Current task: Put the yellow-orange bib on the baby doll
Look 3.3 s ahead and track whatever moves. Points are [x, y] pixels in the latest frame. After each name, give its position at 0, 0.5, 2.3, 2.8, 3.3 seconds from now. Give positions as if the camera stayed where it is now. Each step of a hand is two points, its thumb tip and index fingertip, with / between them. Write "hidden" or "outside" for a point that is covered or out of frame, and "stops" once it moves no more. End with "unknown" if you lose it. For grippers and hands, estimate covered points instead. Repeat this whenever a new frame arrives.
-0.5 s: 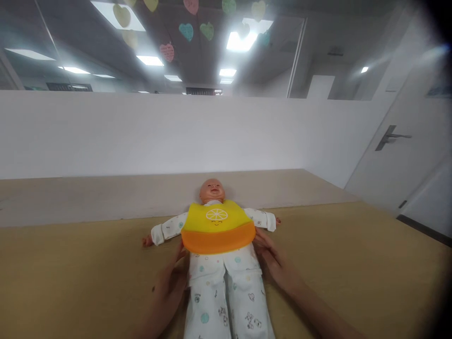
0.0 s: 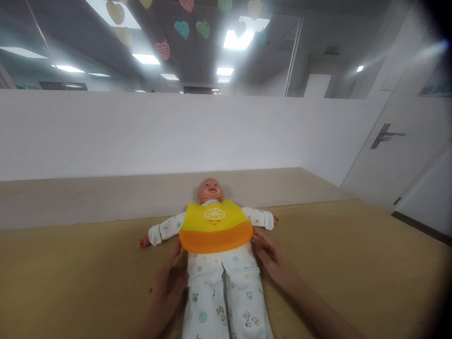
right hand: [256, 246]/[250, 227] [261, 243]/[256, 240] unknown

